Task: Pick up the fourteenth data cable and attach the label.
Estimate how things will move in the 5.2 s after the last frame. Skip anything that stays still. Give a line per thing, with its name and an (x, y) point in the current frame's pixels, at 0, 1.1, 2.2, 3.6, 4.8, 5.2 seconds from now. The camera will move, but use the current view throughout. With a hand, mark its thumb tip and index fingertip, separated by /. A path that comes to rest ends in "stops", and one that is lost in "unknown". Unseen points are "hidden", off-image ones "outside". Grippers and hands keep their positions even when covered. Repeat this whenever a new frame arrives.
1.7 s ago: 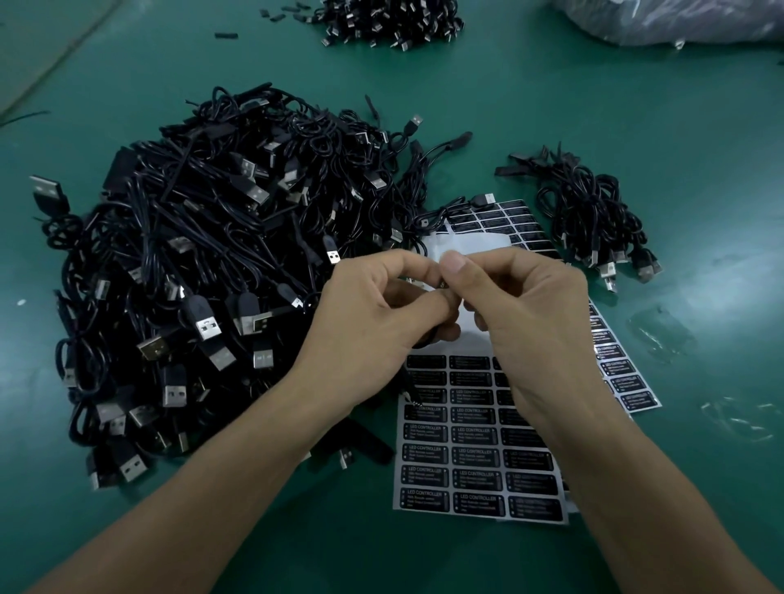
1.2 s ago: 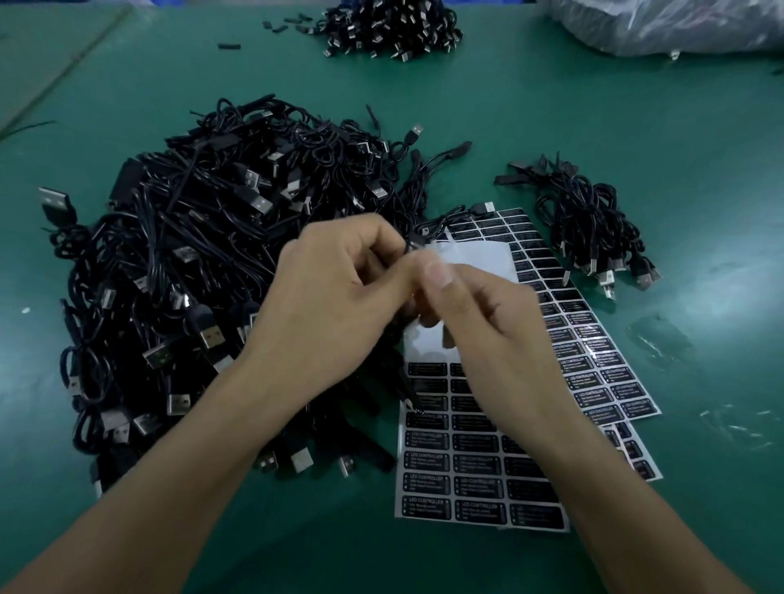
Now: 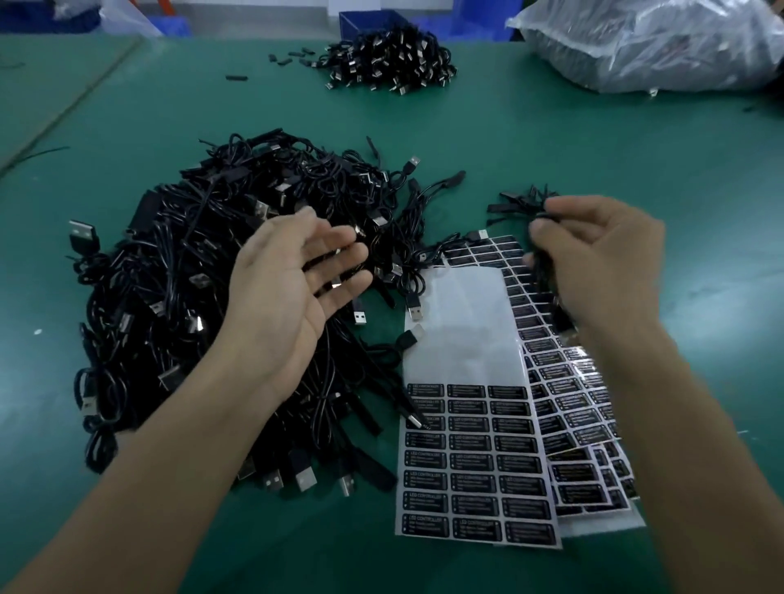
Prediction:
black USB data cable: (546, 272) (531, 276) hidden hidden hidden hidden
black USB data cable: (435, 251) (426, 254) (465, 162) (512, 242) (320, 382) (432, 434)
left hand: (314, 212)/(332, 228) (316, 234)/(328, 246) (386, 245)/(396, 264) (357, 236)/(354, 245) (365, 236)/(387, 257) (414, 306)/(413, 329)
right hand: (533, 222)/(541, 204) (441, 267)/(433, 232) (473, 176)/(465, 158) (527, 245)/(504, 244) (503, 284)/(500, 288) (476, 312)/(484, 283)

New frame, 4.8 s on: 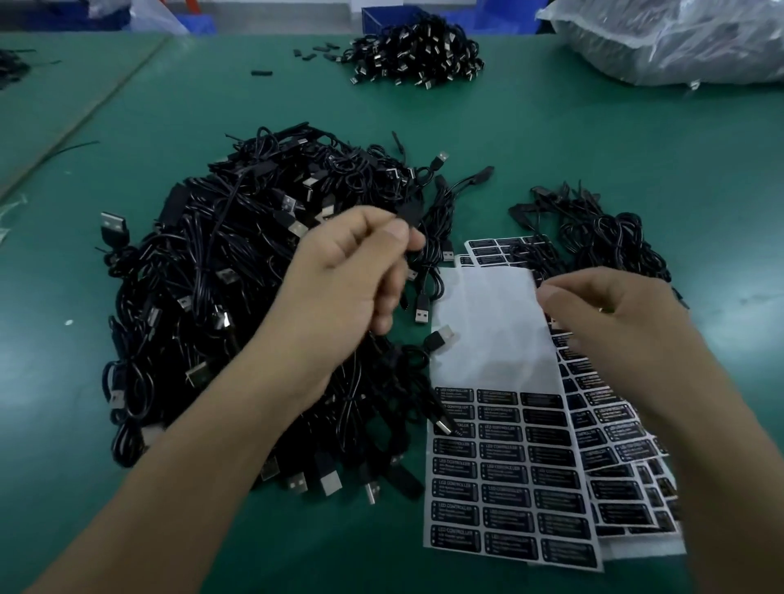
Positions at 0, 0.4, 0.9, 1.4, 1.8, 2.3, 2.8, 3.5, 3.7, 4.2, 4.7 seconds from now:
black USB data cable: (353, 386) (463, 443) (433, 460) (431, 456) (432, 459) (430, 462) (428, 459) (432, 431) (434, 434) (432, 440) (432, 445)
small black label: (541, 399) (535, 395) (527, 350) (503, 334) (490, 336) (479, 337) (472, 325) (461, 305) (460, 307) (459, 311) (473, 308)
small black label: (496, 397) (491, 399) (484, 345) hidden hidden hidden hidden (483, 346) (476, 345) hidden hidden
half-used white sheet of black labels: (500, 404) (497, 402) (496, 350) (491, 344) (485, 349) (477, 349) (473, 351) (490, 355) (486, 355) (487, 370) (487, 370)
left hand: (397, 232)/(420, 254) (445, 306)/(443, 330) (479, 306)/(444, 336) (495, 351)/(428, 325) (496, 350)/(429, 325) (484, 345)/(422, 322) (478, 322)/(414, 312) (436, 307)/(382, 292) (444, 307)/(385, 289) (437, 307)/(391, 303) (453, 318)/(411, 323)
right hand: (540, 285)/(535, 289) (510, 314)/(517, 284) (491, 313)/(492, 298) (498, 292)/(487, 312) (481, 311)/(496, 334) (466, 312)/(475, 347) (471, 316)/(469, 341) (535, 333)/(542, 352) (515, 332)/(539, 359) (463, 301)/(461, 327) (465, 314)/(465, 330)

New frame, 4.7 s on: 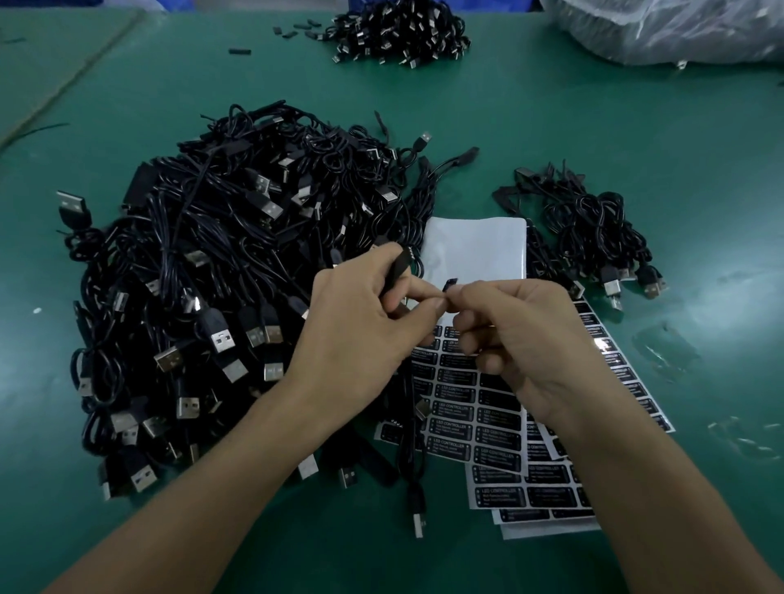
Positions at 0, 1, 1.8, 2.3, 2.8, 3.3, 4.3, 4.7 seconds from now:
black USB data cable: (410, 426) (409, 414) (407, 415) (402, 399) (404, 400) (408, 407) (406, 421) (407, 421)
small black label: (448, 287) (460, 262) (438, 302) (436, 252) (444, 257) (457, 250) (457, 272) (458, 274)
left hand: (432, 300)/(387, 304) (390, 245)/(425, 266) (434, 270)/(427, 290) (413, 244)/(415, 247) (415, 256)/(425, 260) (400, 257)/(411, 279) (434, 291)/(459, 278) (437, 295)/(464, 289)
right hand: (445, 296)/(444, 311) (457, 272)/(463, 281) (445, 306)/(458, 303) (407, 299)/(411, 303) (439, 268)/(445, 280) (450, 264)/(452, 280) (459, 283)/(459, 297) (457, 283)/(462, 298)

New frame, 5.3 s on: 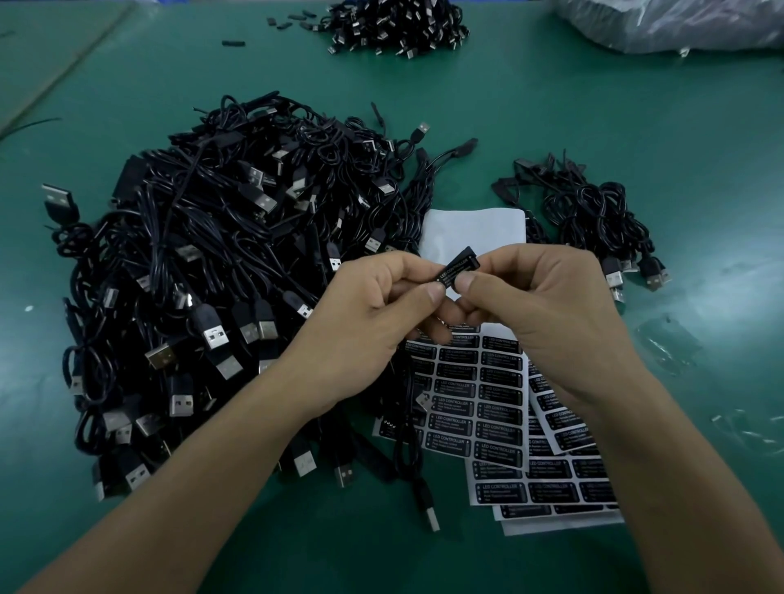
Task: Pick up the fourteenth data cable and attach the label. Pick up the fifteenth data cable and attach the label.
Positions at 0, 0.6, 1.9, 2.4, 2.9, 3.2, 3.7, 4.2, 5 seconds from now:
black USB data cable: (405, 419) (406, 421) (406, 423) (407, 423) (407, 423) (409, 426) (424, 350) (563, 227) (543, 234)
small black label: (457, 268) (457, 271) (453, 274) (458, 271) (442, 283) (429, 261) (337, 210) hidden hidden
left hand: (436, 290)/(459, 289) (436, 291)/(455, 293) (430, 295)/(446, 300) (427, 295)/(444, 304) (445, 294)/(439, 309) (440, 278)/(426, 291) (323, 165)/(329, 204) (293, 165)/(332, 189) (299, 176)/(340, 200)
right hand: (455, 279)/(460, 289) (455, 282)/(460, 291) (450, 285)/(460, 299) (435, 269)/(480, 289) (446, 264)/(445, 284) (458, 243)/(425, 249) (391, 323)/(386, 322) (594, 192)/(586, 208) (391, 268)/(394, 295)

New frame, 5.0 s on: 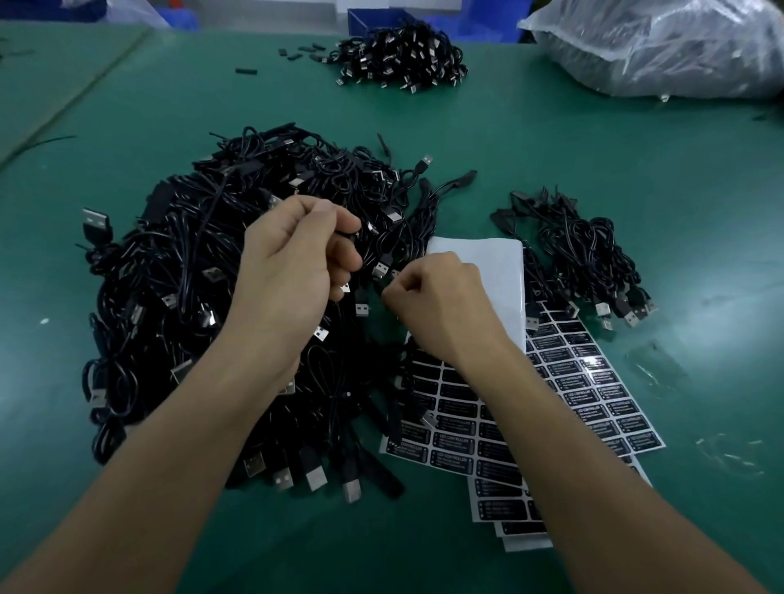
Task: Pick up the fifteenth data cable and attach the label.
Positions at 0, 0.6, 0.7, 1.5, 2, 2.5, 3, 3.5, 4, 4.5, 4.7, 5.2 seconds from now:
black USB data cable: (414, 240) (413, 238) (420, 222) (344, 245) (374, 358) (374, 461) (373, 463) (375, 456) (385, 441) (381, 444) (382, 444) (381, 438)
small black label: (464, 348) (464, 348) (464, 348) (463, 348) (463, 348) (454, 337) (447, 340) (439, 338) (427, 320) (427, 316) (431, 320) (459, 290)
half-used white sheet of black labels: (453, 370) (453, 370) (453, 370) (453, 370) (466, 352) (467, 339) (464, 345) (465, 350) (466, 357) stops
left hand: (321, 207)/(359, 230) (325, 215)/(362, 236) (334, 222)/(368, 241) (342, 187)/(385, 252) (388, 229)/(424, 286) (462, 332)/(421, 327) (468, 335)/(408, 325) (424, 319)/(388, 318) (419, 307)/(379, 303) (418, 307)/(376, 303) (426, 295)/(380, 304) (399, 257)/(435, 280)
right hand: (398, 292)/(400, 317) (415, 260)/(424, 257) (416, 240)/(410, 237) (426, 367)/(410, 348) (506, 300)/(531, 276) (467, 331)/(463, 317) (456, 339)/(460, 315) (474, 337)/(478, 309) (429, 335)/(437, 317) (438, 323)/(439, 317) (439, 320)/(439, 320) (461, 303)/(475, 309)

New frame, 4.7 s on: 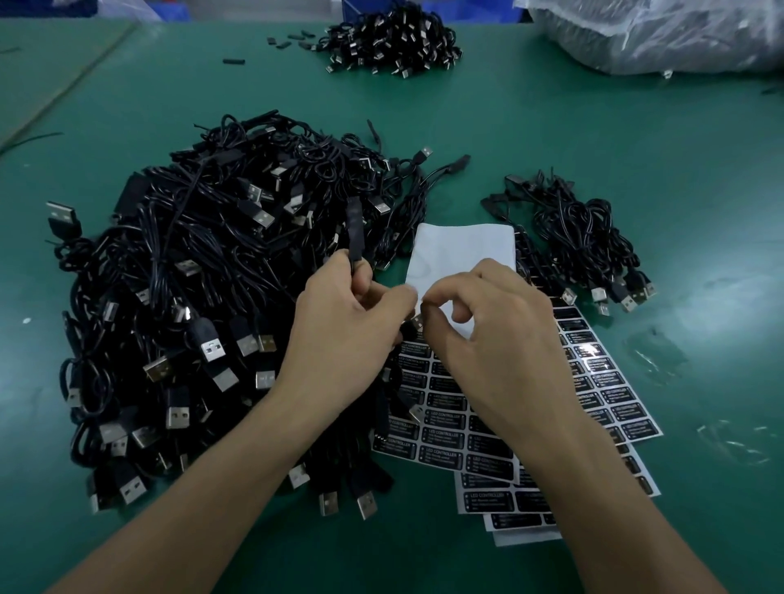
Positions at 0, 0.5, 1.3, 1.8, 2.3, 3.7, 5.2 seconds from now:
black USB data cable: (354, 441) (354, 435) (349, 451) stops
small black label: (420, 310) (444, 277) (450, 263) (444, 274) (442, 273) (444, 280) (447, 281)
left hand: (412, 284)/(363, 294) (382, 244)/(420, 268) (440, 294)/(444, 295) (449, 302)/(441, 300) (450, 304)/(440, 302) (457, 310)/(450, 310) (457, 315)/(447, 313)
right hand: (427, 309)/(427, 309) (443, 290)/(459, 297) (457, 276)/(449, 277) (442, 282)/(445, 286) (440, 283)/(440, 287) (441, 285)/(446, 294) (441, 284)/(445, 295)

